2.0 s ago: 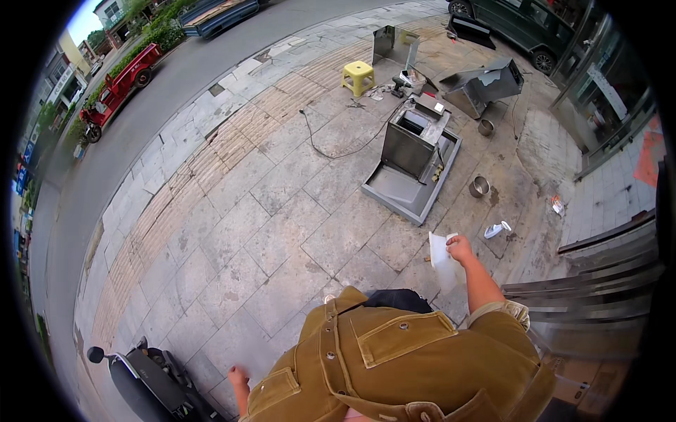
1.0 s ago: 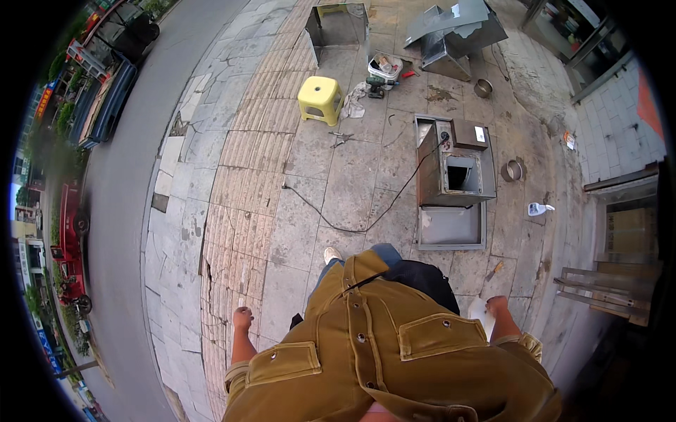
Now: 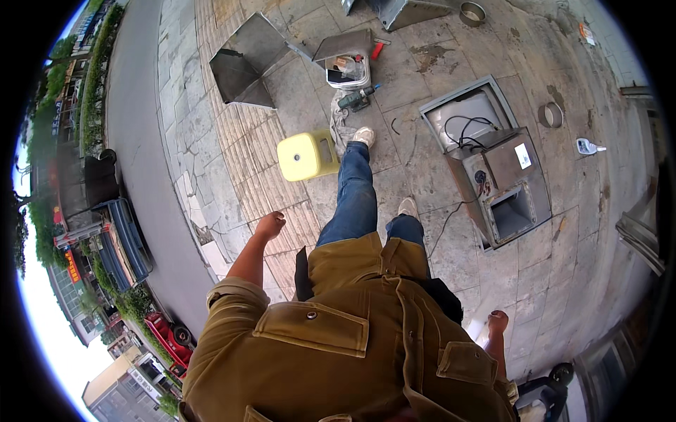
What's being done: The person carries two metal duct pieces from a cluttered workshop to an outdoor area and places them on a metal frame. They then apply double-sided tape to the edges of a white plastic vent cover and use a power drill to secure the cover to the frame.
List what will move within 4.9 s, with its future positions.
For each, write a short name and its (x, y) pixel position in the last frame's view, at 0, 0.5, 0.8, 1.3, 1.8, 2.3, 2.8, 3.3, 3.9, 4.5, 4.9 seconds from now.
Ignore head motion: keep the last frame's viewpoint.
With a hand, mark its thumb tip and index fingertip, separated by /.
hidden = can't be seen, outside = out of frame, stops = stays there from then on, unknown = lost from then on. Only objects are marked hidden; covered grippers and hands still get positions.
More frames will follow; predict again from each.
white plastic vent cover: (477, 332) (416, 241) (404, 199) (409, 184) (400, 188) (396, 180) (401, 162) (402, 175) stops
white double-sided tape roll: hidden hidden hidden hidden hidden (334, 69) (407, 133) (403, 147) (396, 170) (376, 190) (378, 208)
left hand: (284, 222)/(281, 217) (330, 91)/(333, 89) (331, 79)/(333, 76) (333, 65)/(327, 64) (345, 60)/(344, 56) (333, 63)/(334, 62) (412, 131)/(422, 130) (407, 145)/(414, 144) (403, 164)/(409, 166) (386, 186)/(390, 185) (392, 200)/(391, 198)
right hand: (491, 317)/(491, 314) (426, 246)/(430, 245) (409, 205)/(412, 205) (419, 193)/(422, 193) (399, 205)/(400, 207) (394, 198)/(395, 200) (410, 180)/(411, 181) (401, 213)/(400, 213) (398, 173)/(405, 172) (368, 202)/(374, 193) (369, 212)/(377, 209)

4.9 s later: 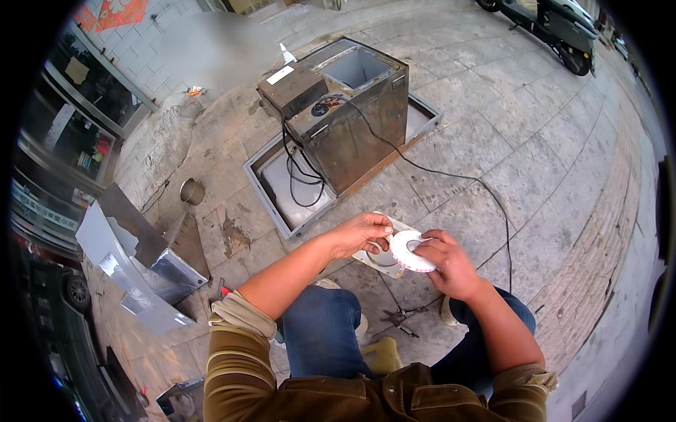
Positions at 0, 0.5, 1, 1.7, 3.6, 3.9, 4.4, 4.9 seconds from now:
white double-sided tape roll: (415, 251) (434, 231) (426, 234) (425, 235) (397, 230) (400, 231) (404, 239) (403, 239)
left hand: (393, 229)/(392, 234) (374, 207)/(372, 208) (375, 210)/(371, 211) (374, 210)/(370, 207) (390, 226)/(389, 225) (367, 210)/(366, 209) (355, 207)/(353, 205) (363, 208)/(361, 197)
right hand: (428, 268)/(416, 252) (427, 227)/(433, 231) (421, 232)/(429, 237) (420, 232)/(427, 241) (395, 230)/(398, 224) (396, 229)/(400, 225) (398, 235)/(402, 241) (397, 236)/(402, 241)

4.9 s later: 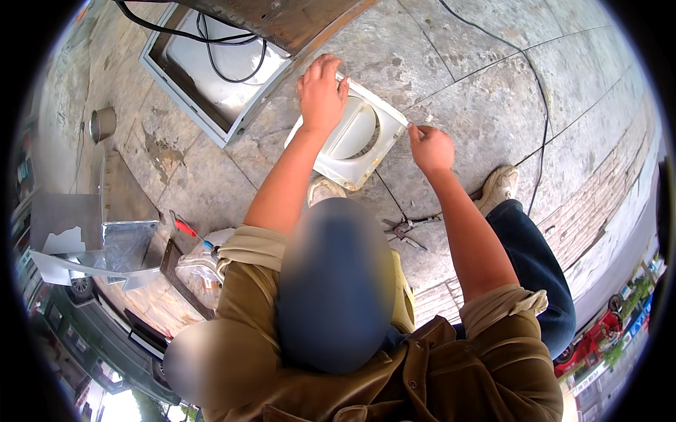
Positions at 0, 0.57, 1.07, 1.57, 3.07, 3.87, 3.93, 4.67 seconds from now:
white plastic vent cover: (353, 133) (353, 133) (353, 133) (339, 125) (335, 131) stops
white double-sided tape roll: (419, 132) (418, 132) (417, 131) (418, 131) (415, 92) (399, 83) (398, 83) (393, 82)
left hand: (350, 82)/(346, 62) (381, 120)/(391, 95) (371, 116)/(375, 91) (404, 118)/(403, 118) (306, 85)/(305, 83) (300, 99)/(295, 98) (301, 100)/(296, 99) (293, 95)/(286, 89)
right hand: (412, 127)/(416, 133) (410, 127)/(416, 132) (407, 126)/(415, 131) (410, 125)/(415, 131) (401, 89)/(409, 87) (389, 82)/(399, 82) stops

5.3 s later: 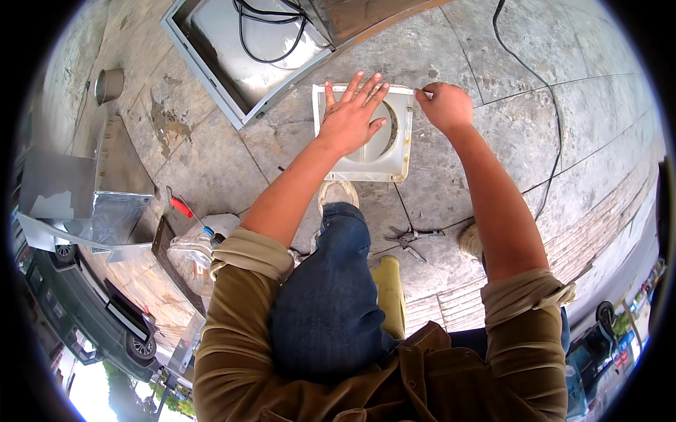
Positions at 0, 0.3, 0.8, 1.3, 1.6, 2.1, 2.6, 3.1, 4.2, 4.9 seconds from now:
white plastic vent cover: (369, 135) (369, 135) (369, 135) (374, 121) (376, 122) (376, 122) (376, 122) (376, 122) (368, 120) (376, 121)
white double-sided tape roll: (426, 94) (427, 95) (427, 100) (450, 101) (439, 107) (462, 111) (448, 117) (445, 118) (443, 117) (463, 119)
left hand: (385, 120)/(390, 88) (399, 117)/(407, 90) (416, 92)/(412, 90) (354, 58)/(355, 60) (409, 90)/(402, 84) (368, 64)/(362, 63) (349, 66)/(344, 66) (360, 70)/(349, 50) (430, 108)/(431, 106) (373, 68)/(369, 62)
right hand: (419, 93)/(427, 96) (420, 93)/(427, 96) (419, 94)/(421, 94) (452, 100)/(453, 96) (440, 121)/(441, 95) (453, 109)/(459, 101) (441, 112)/(447, 116) (437, 113)/(443, 118) (437, 111)/(440, 117) (467, 119)/(465, 112)

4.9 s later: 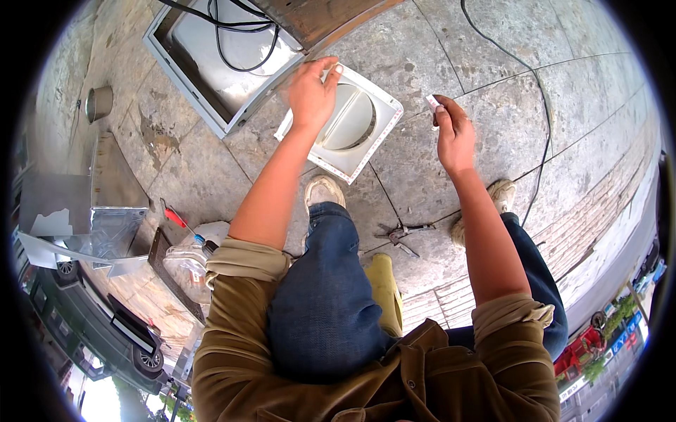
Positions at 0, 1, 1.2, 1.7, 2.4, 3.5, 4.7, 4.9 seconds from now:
white double-sided tape roll: (435, 108) (410, 117) (410, 117) (409, 116) (411, 116) (454, 125) (410, 197) (410, 197)
left hand: (338, 67)/(335, 61) (321, 61)/(319, 59) (324, 61)/(321, 58) (368, 100)/(378, 76) (388, 109)/(396, 99) (398, 104)/(404, 97) (371, 144)/(374, 132) (380, 148)/(382, 124)
right hand: (439, 107)/(437, 100) (404, 112)/(409, 121) (404, 113)/(410, 122) (403, 112)/(408, 116) (403, 110)/(407, 117) (451, 125)/(451, 118) (402, 146)/(401, 146) (390, 127)/(390, 130)

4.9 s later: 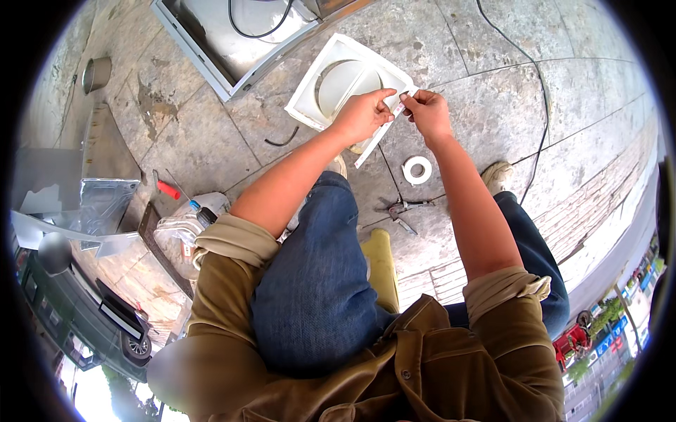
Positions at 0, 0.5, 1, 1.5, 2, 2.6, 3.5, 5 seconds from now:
white plastic vent cover: (348, 93) (348, 93) (348, 93) (348, 93) (350, 93) (349, 91) (347, 91) (387, 106)
left hand: (391, 116)/(394, 95) (393, 110)/(389, 96) (391, 111)/(387, 98) (366, 157)/(384, 139) (343, 137)/(354, 127) (340, 141)/(345, 139) (336, 153)/(350, 129) (323, 106)/(320, 101)
right hand: (402, 98)/(401, 101) (408, 95)/(414, 91) (411, 87)/(415, 87) (410, 88)/(413, 87) (417, 86)/(423, 83) (366, 137)/(361, 136) (360, 149)/(360, 146) (468, 119)/(454, 116)

